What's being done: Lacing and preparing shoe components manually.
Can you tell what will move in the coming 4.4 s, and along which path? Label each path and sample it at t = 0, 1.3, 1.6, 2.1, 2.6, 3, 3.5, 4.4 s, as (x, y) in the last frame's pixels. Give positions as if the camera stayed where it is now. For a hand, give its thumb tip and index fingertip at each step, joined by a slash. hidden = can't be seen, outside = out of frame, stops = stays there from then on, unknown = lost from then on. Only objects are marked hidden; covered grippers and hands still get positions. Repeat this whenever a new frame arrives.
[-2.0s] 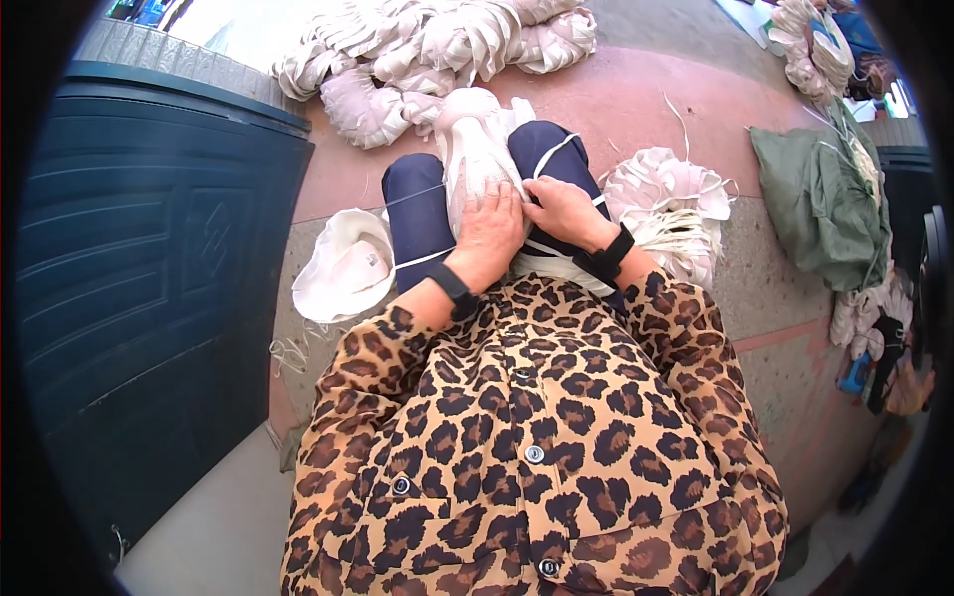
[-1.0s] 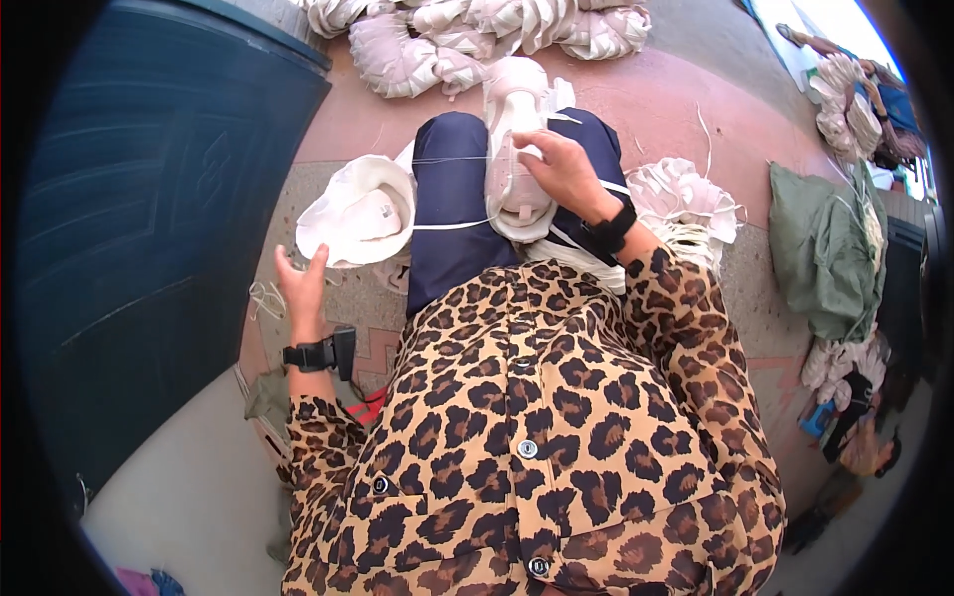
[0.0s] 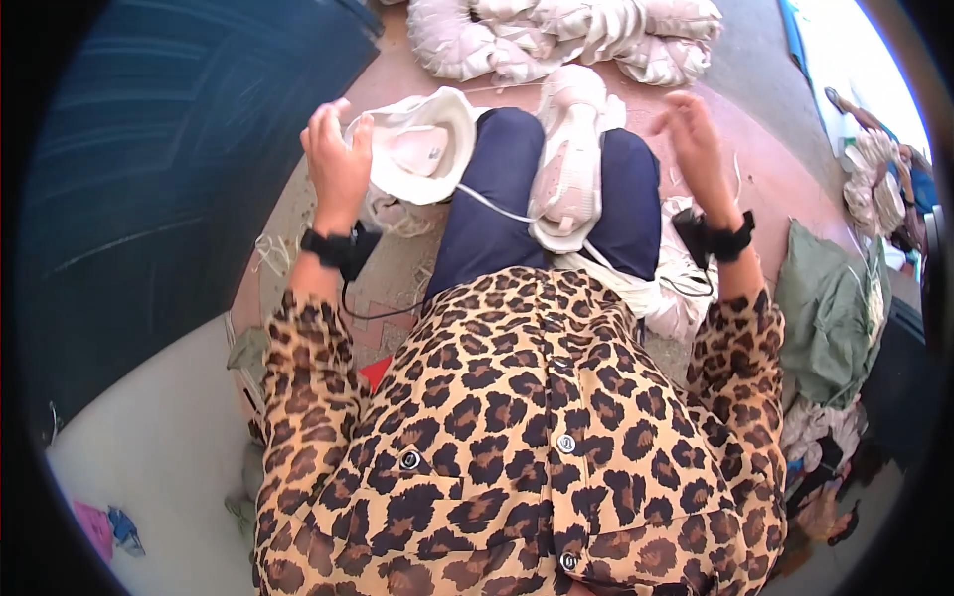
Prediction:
white flat shoelace: hidden (578, 156) (573, 152) (566, 147) (565, 132) (599, 152) (616, 158) (563, 150)
left hand: (378, 122)/(359, 108) (563, 153)/(555, 141) (560, 150)/(552, 143) (561, 150)/(551, 142) (549, 135)/(549, 131) (164, 123)/(171, 115) (246, 76)/(247, 58) (532, 146)/(528, 149)
right hand: (664, 114)/(657, 105) (589, 163)/(583, 162) (584, 158)/(582, 158) (578, 152)/(575, 153) (572, 141)/(575, 122) (774, 236)/(766, 219) (827, 223)/(820, 207) (590, 158)/(587, 159)

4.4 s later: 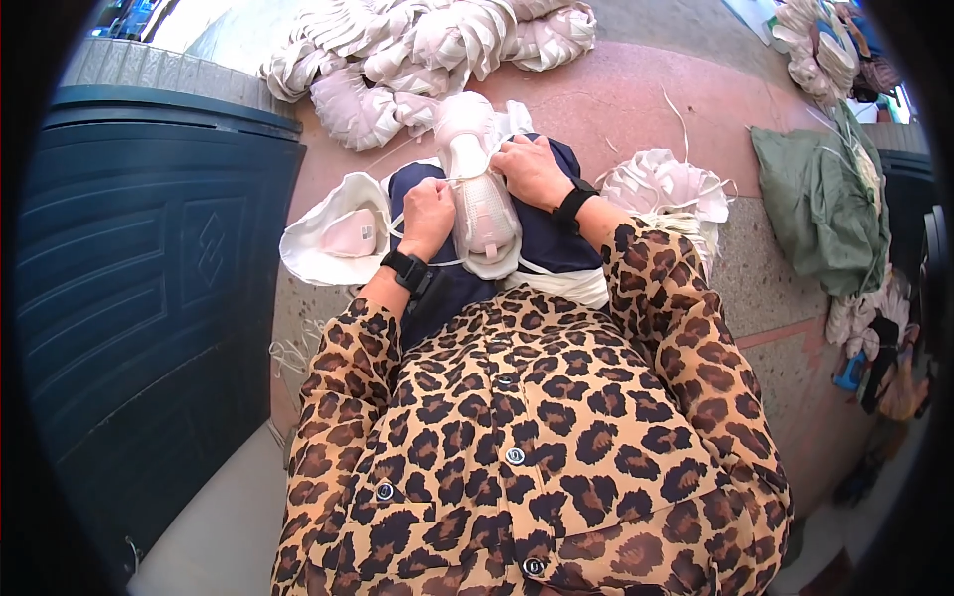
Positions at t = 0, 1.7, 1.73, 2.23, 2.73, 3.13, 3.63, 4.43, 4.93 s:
white flat shoelace: (471, 177) (480, 177) (480, 177) (479, 172) (423, 186) (420, 186) (417, 186) stops
left hand: (445, 186)/(444, 190) (459, 192)/(464, 180) (459, 192)/(464, 180) (465, 186)/(467, 176) (503, 173)/(490, 174) (491, 183)/(484, 181) (489, 186)/(481, 175) (486, 183)/(480, 177) (485, 175)/(485, 172)

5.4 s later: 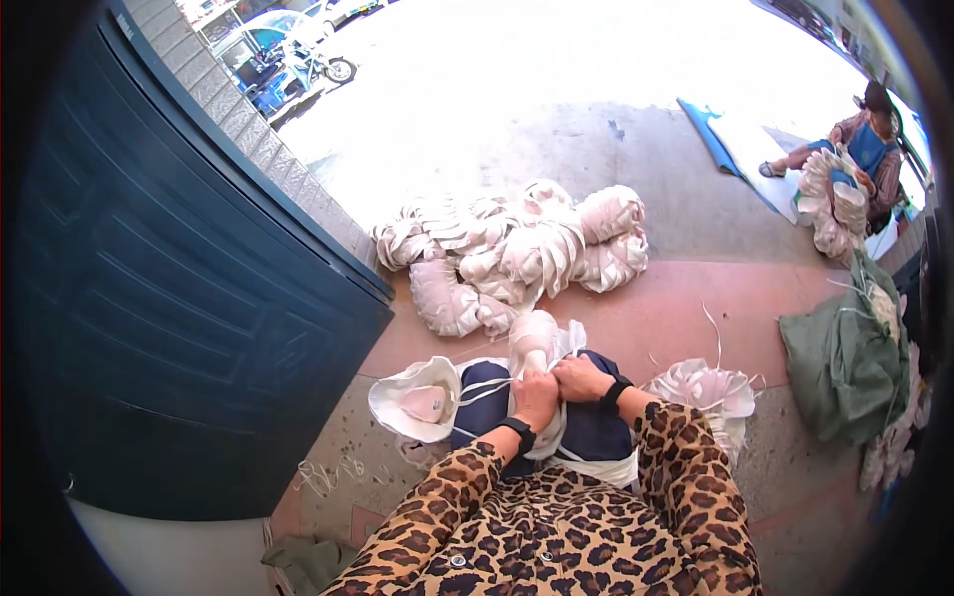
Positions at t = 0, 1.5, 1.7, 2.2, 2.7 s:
pink and white shoe upper: (540, 375) (534, 398) (533, 397) (532, 399) (536, 388)
white flat shoelace: (492, 384) (512, 377) (514, 376) (509, 378) (551, 390)
left hand: (551, 386)/(547, 384) (520, 398)/(515, 381) (513, 398)/(514, 381) (518, 397)/(525, 384) (561, 403)/(559, 402)
right hand: (558, 386)/(560, 383) (532, 391)/(539, 394) (532, 391)/(540, 393) (532, 391)/(536, 390) (576, 406)/(573, 415)

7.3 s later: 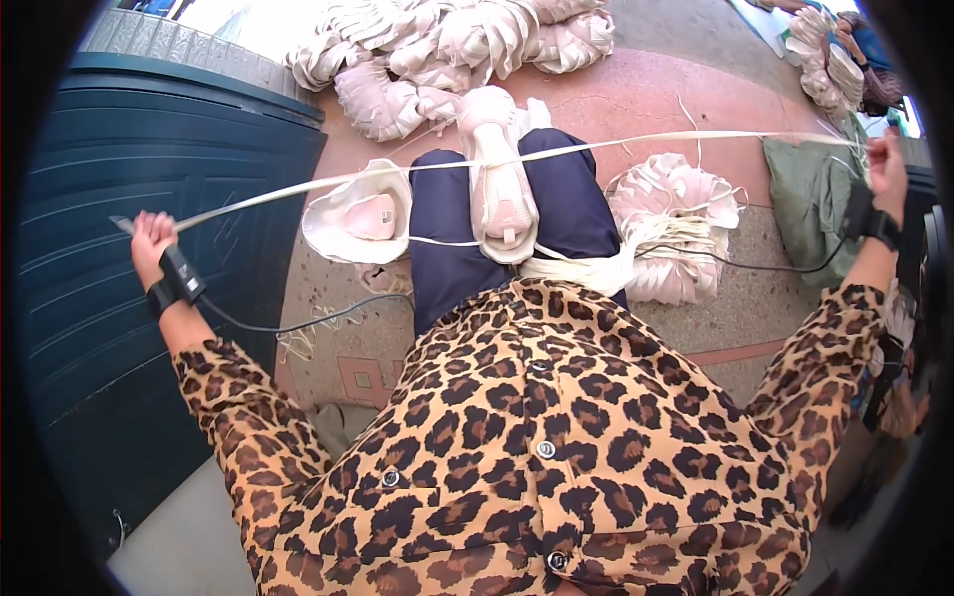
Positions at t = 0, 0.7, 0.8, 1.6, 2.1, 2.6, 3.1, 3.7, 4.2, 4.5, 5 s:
white flat shoelace: (496, 162) (497, 171) (496, 171) (498, 169) (498, 170) (498, 173) (522, 165) (506, 142) (523, 167) (514, 167) (533, 187)
left hand: (140, 207)/(144, 224) (469, 190)/(473, 189) (468, 191)/(473, 191) (468, 175)/(467, 181) (478, 179)/(466, 185) (478, 197)/(473, 195) (513, 175)/(507, 171) (508, 143)/(500, 138) (499, 142)/(496, 138) (479, 165)/(472, 161) (512, 166)/(505, 160)
right hand: (881, 127)/(880, 125) (537, 174)/(536, 177) (536, 174)/(535, 177) (528, 171)/(534, 167) (521, 180)/(534, 173) (531, 183)/(533, 176) (530, 179)/(533, 179) (518, 165)/(514, 162) unknown

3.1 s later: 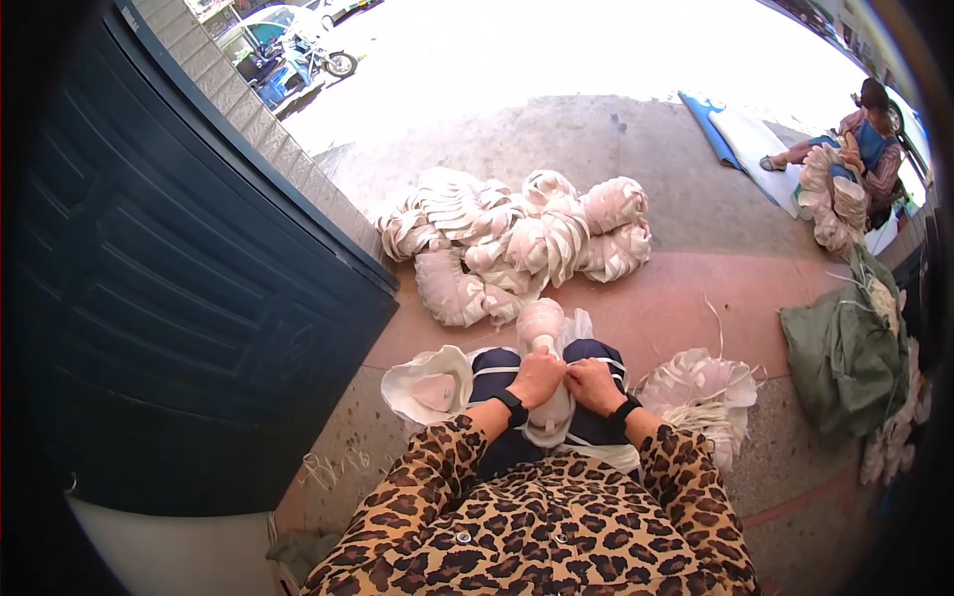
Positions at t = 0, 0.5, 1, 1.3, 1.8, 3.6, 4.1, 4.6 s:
white flat shoelace: (563, 368) (554, 350) (564, 373) (558, 370) (570, 386) (574, 382) (565, 377) (535, 373)
left hand: (556, 375)/(552, 372) (555, 350)/(550, 345) (548, 349)/(546, 345) (531, 365)/(526, 361) (556, 368)/(551, 363) (569, 371)/(565, 362) (538, 372)/(532, 369) (511, 374)/(512, 384)
right hand: (569, 379)/(571, 379) (560, 369)/(558, 366) (825, 240)/(809, 232) (603, 351)/(601, 349) (581, 403)/(589, 405) (547, 425)/(559, 428) (580, 402)/(585, 401) (542, 389)/(545, 387)

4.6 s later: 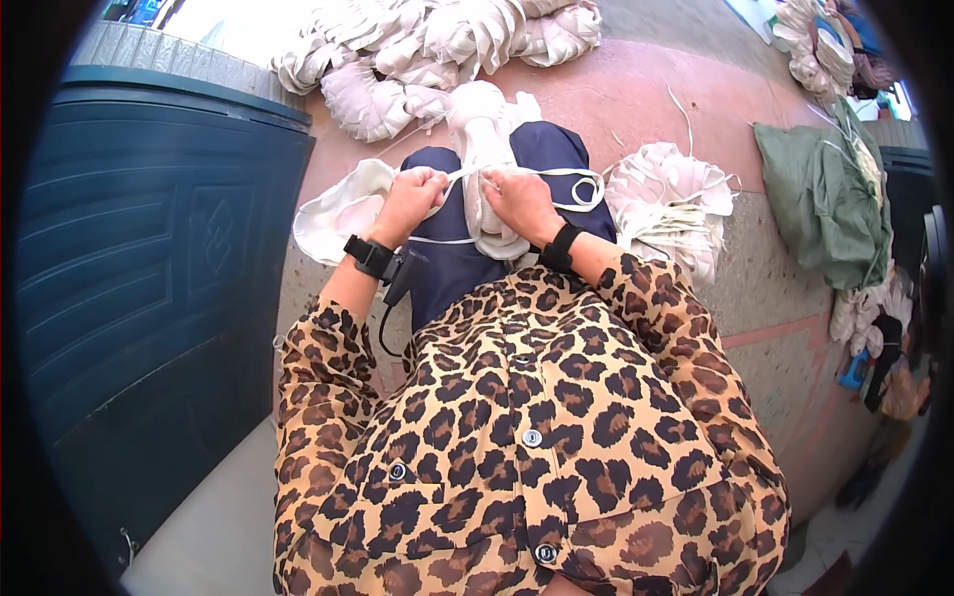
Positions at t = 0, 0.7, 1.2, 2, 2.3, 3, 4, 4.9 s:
white flat shoelace: (474, 170) (487, 166) (539, 124) (492, 173) (493, 174) (491, 170) (506, 165) (508, 169)
left hand: (443, 177)/(447, 189) (432, 168)/(435, 154) (526, 142)/(538, 142) (449, 162)/(455, 175) (466, 190)/(471, 193) (463, 185)/(458, 187) (490, 174)/(488, 172) (475, 192)/(473, 194)
right hand: (487, 189)/(491, 186) (585, 92)/(581, 113) unknown

